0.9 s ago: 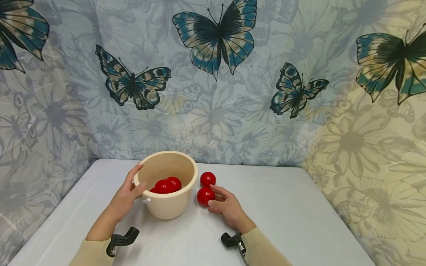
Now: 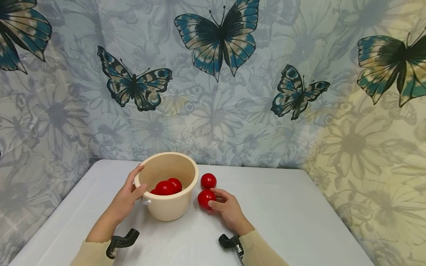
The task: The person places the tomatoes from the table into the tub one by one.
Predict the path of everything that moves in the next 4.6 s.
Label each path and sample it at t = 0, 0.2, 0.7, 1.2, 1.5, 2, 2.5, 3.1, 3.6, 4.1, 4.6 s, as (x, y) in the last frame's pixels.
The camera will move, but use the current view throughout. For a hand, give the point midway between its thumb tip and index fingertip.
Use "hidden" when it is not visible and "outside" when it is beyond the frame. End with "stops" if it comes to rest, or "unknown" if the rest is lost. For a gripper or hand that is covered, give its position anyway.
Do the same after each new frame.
red tomato: (206, 199) (215, 196) (228, 190) (221, 187) (203, 178) (188, 157) (185, 156) (182, 180) stops
right hand: (216, 196) (226, 193) (240, 187) (234, 182) (214, 173) (198, 152) (195, 150) (197, 151) (214, 175) (235, 193) (241, 191)

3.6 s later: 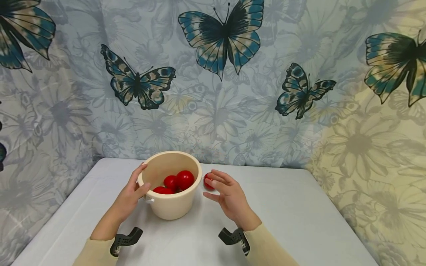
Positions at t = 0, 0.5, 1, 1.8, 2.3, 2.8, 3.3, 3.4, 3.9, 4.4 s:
red tomato: (210, 181) (210, 181) (210, 181) (210, 181) (210, 181) (212, 181) (224, 179) (226, 179) (229, 185) (228, 184)
right hand: (217, 174) (239, 193) (244, 191) (227, 180) (217, 178) (217, 180) (234, 176) (236, 177) (240, 183) (239, 182)

